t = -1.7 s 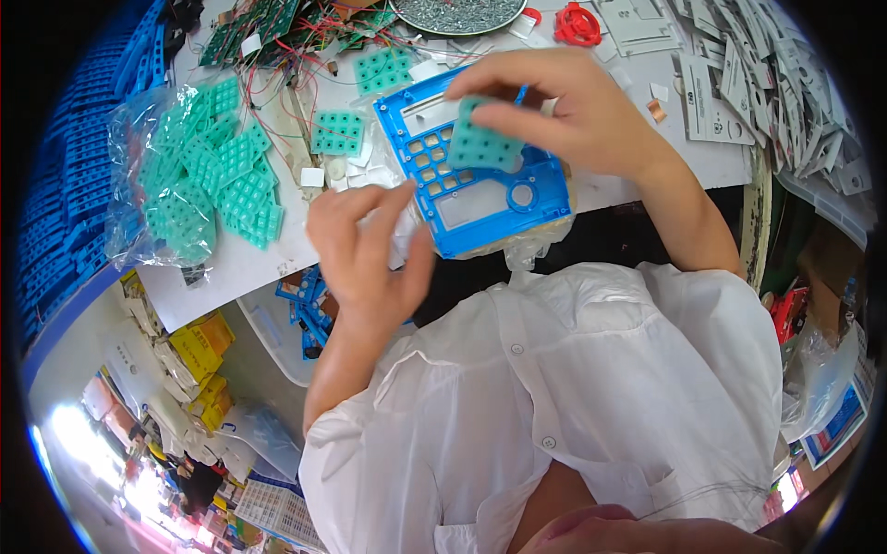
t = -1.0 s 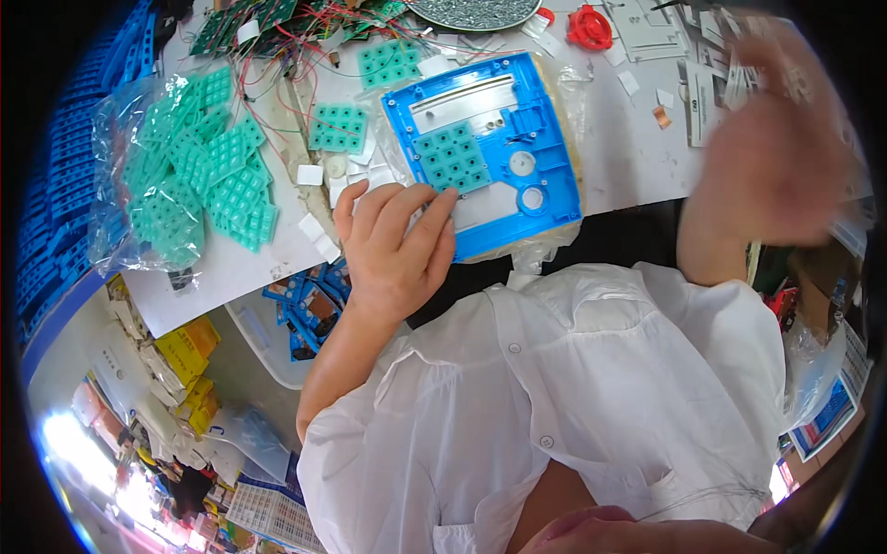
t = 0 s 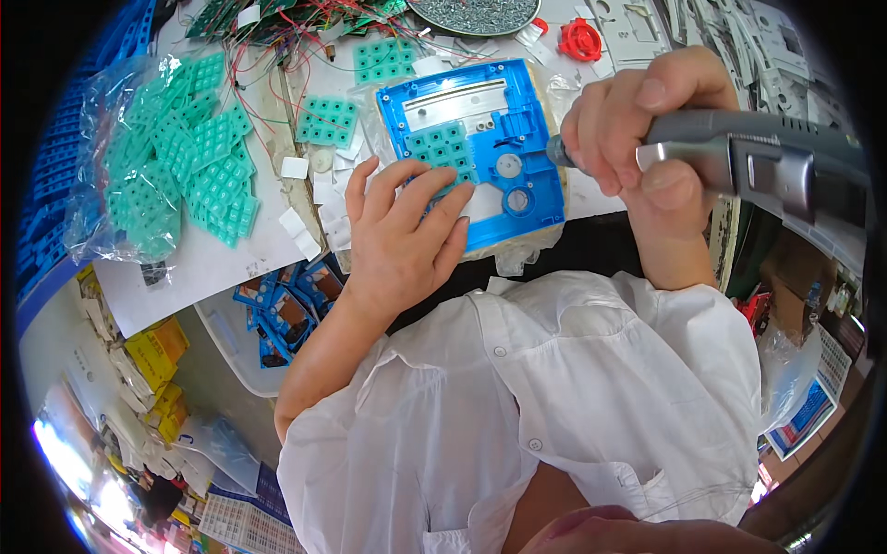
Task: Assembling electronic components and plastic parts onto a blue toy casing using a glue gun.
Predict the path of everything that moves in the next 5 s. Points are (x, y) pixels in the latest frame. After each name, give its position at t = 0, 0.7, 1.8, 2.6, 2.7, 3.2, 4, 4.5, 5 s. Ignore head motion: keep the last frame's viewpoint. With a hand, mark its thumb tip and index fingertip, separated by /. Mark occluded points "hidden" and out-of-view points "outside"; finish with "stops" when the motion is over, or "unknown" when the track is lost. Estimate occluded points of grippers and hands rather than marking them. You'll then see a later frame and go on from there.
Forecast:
green and brown circuit board with wires: hidden hidden (204, 15) (228, 14) (204, 2) (192, 23) (333, 203) (340, 200) (310, 244)
left hand: (456, 223)/(466, 191) (441, 238)/(429, 163) (240, 41)/(236, 32) (214, 16)/(199, 21) (191, 7)/(182, 10) (140, 57)/(150, 46) (285, 194)/(280, 175) (333, 163)/(311, 115) (258, 219)/(234, 192)
right hand: (669, 213)/(646, 86) (590, 194)/(608, 95) (473, 272)/(428, 178) (473, 269)/(431, 180) (472, 263)/(434, 176) (457, 168)/(424, 137) (391, 109)/(362, 112) (404, 163)/(381, 151) (391, 188)/(369, 158)

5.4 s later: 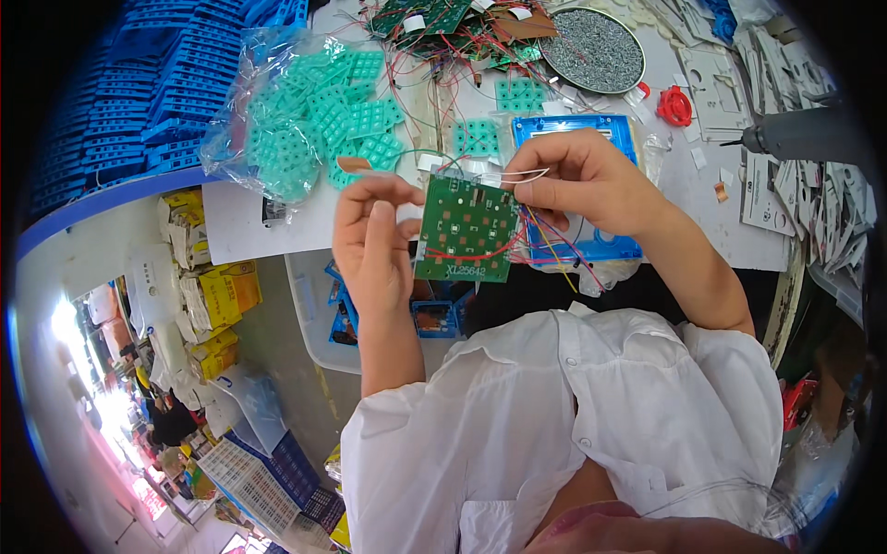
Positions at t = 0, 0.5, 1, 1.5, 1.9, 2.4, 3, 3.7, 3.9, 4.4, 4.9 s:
green and brown circuit board with wires: (467, 229) (448, 204) (448, 175) (510, 205) (516, 221) (484, 198) (487, 202) (527, 250) (559, 260) (565, 266) (554, 257)
small copper foil tab: (353, 163) (346, 166) (364, 228) (533, 308) hidden hidden hidden hidden hidden hidden hidden
left hand: (378, 208)/(385, 178) (414, 204)/(428, 199) (418, 196)/(424, 185) (479, 244)/(493, 211) (487, 234)/(498, 205) (453, 213)/(471, 187) (469, 217)/(475, 178) (506, 257)/(519, 232) (533, 273)/(536, 256) (538, 281)/(538, 268) (526, 267)/(532, 252)
right hand: (513, 196)/(501, 196) (521, 190)/(508, 181) (525, 247)/(513, 235) (527, 215)/(503, 195) (520, 215)/(503, 212) (562, 209)/(548, 201) (531, 210)/(529, 194) (707, 331)/(703, 278) (714, 312)/(722, 250) (581, 286)/(576, 267) (594, 248)/(588, 223)

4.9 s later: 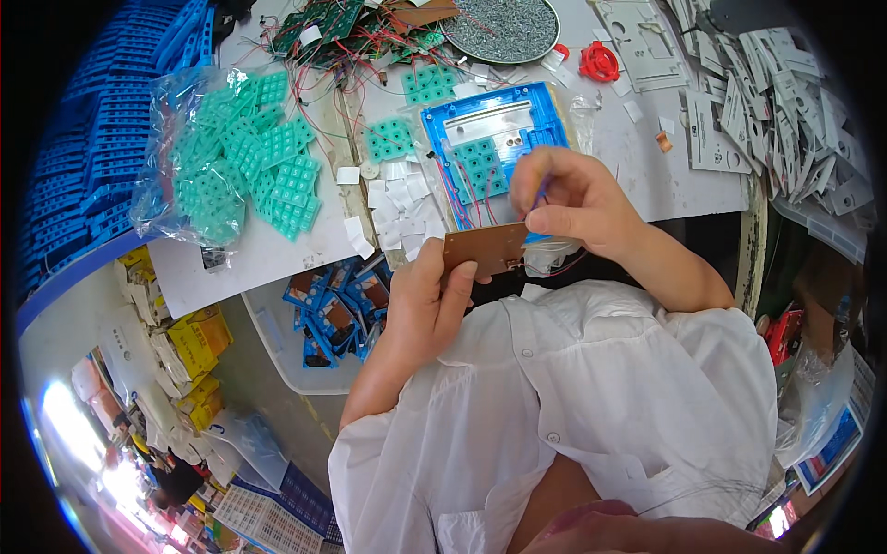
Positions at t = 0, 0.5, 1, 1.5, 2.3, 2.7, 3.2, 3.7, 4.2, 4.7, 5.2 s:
gray electric screwdriver: (748, 12) (748, 12) (748, 12) (748, 12) (748, 12) (748, 12) (748, 12) (748, 12) (748, 12) (748, 12) (696, 4)
green and brown circuit board with wires: (485, 249) (491, 226) (501, 179) (492, 163) (484, 168) (479, 167) (473, 165) (474, 167) stops
left hand: (464, 262)/(468, 245) (470, 277)/(467, 231) (499, 317)/(487, 232) (509, 304)/(503, 225) (494, 257)/(478, 199) (495, 259)/(480, 197) (487, 259)/(476, 193) (480, 267)/(475, 193) (479, 266)/(474, 195) (487, 264)/(480, 195) (478, 158)/(476, 127)
right hand: (527, 231)/(517, 205) (492, 204)/(478, 193) (488, 157)/(487, 141) (473, 146)/(470, 129) (480, 143)/(450, 102) (522, 240)/(507, 186) (515, 249)/(497, 186) (515, 244)/(494, 187) (489, 138)/(501, 114) (525, 113)/(531, 102) unknown

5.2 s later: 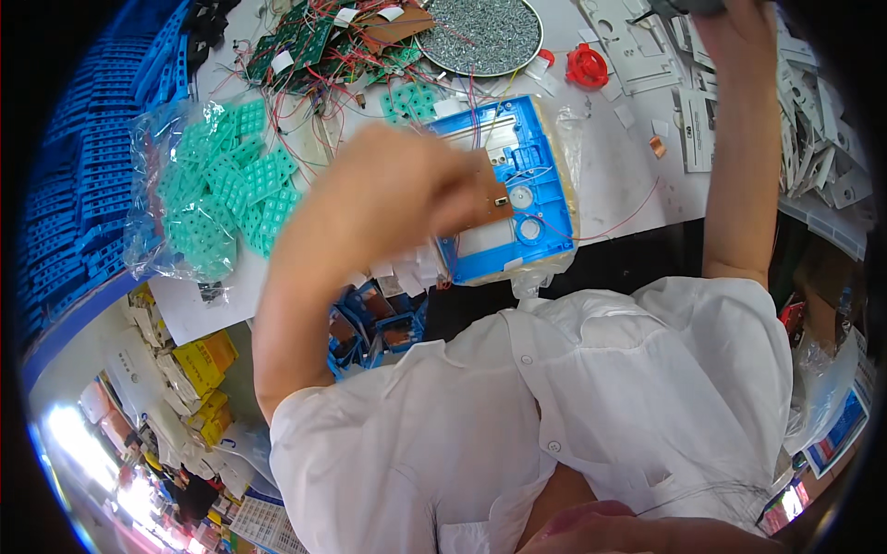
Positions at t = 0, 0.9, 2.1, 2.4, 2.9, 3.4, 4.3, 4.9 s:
gray electric screwdriver: (689, 6) (709, 43) (746, 261) (731, 265) (679, 154) (646, 135) (647, 159) (587, 109)
left hand: (461, 186)/(457, 152) (488, 6)/(464, 11) (508, 269)/(497, 255) (518, 271)/(506, 256) (460, 224)/(448, 236) (475, 234)/(464, 234) (460, 231)/(452, 230) (470, 252)/(455, 253)

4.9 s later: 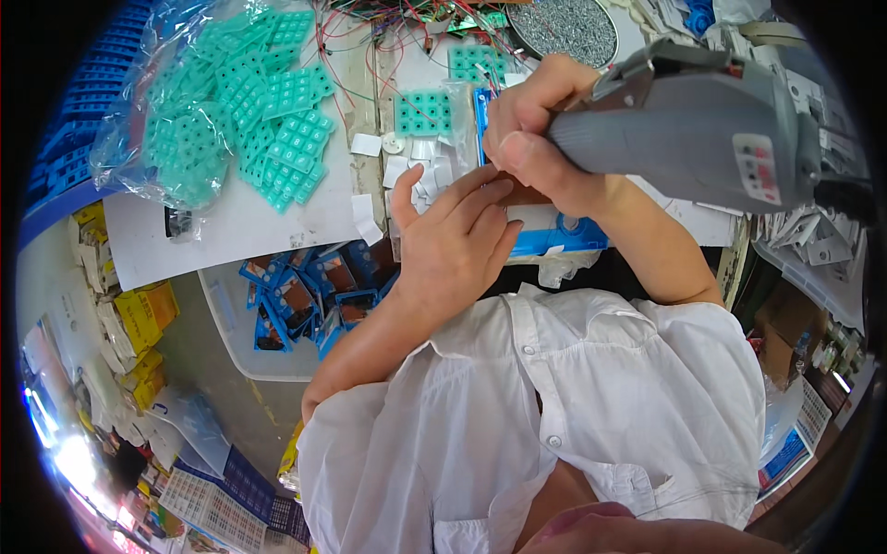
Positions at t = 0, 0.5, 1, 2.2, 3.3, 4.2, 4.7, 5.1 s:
gray electric screwdriver: (672, 127) (749, 191) (714, 194) hidden (741, 108) stops
small copper foil tab: hidden hidden hidden (462, 254) (543, 240) (542, 237) (544, 238) (538, 243)
left hand: (507, 225)/(494, 223) (513, 206)/(515, 200) (506, 219)/(506, 187) (464, 257)/(456, 250) (536, 244)/(530, 250) (525, 246)/(530, 245) stops
right hand: (485, 145)/(524, 123) (684, 269)/(657, 182) (584, 216)/(595, 184) (607, 230)/(610, 210) (554, 250)/(560, 240) (557, 246)/(566, 236) (553, 250)/(564, 235) (554, 258)/(557, 240)

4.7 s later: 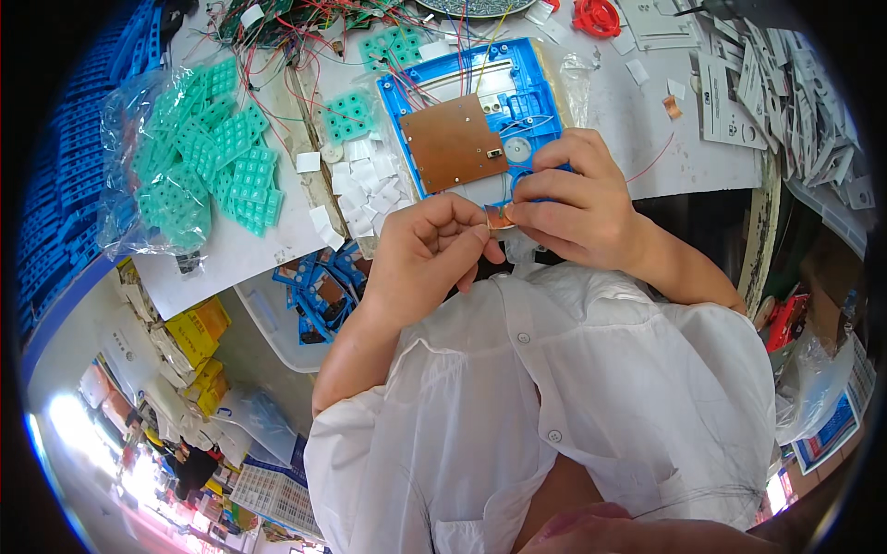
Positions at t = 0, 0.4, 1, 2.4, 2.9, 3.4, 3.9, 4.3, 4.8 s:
small copper foil tab: (500, 216) (495, 223) (512, 217) (510, 203) (507, 211) (485, 204) (473, 198) (469, 198) (460, 196)
left hand: (482, 229)/(487, 232) (484, 229)/(485, 231) (504, 231)/(505, 228) (498, 216)/(494, 200) (485, 218)/(497, 207) (473, 206)/(465, 189) (458, 197)/(450, 183) (456, 196)/(452, 186) (451, 199)/(442, 184)
right hand: (521, 226)/(518, 210) (522, 234)/(511, 217) (529, 227)/(523, 216) (532, 207)/(522, 190) (523, 209)/(526, 199) (519, 214)/(511, 196) (507, 227)/(495, 209) (495, 237)/(483, 199) (490, 247)/(476, 197)

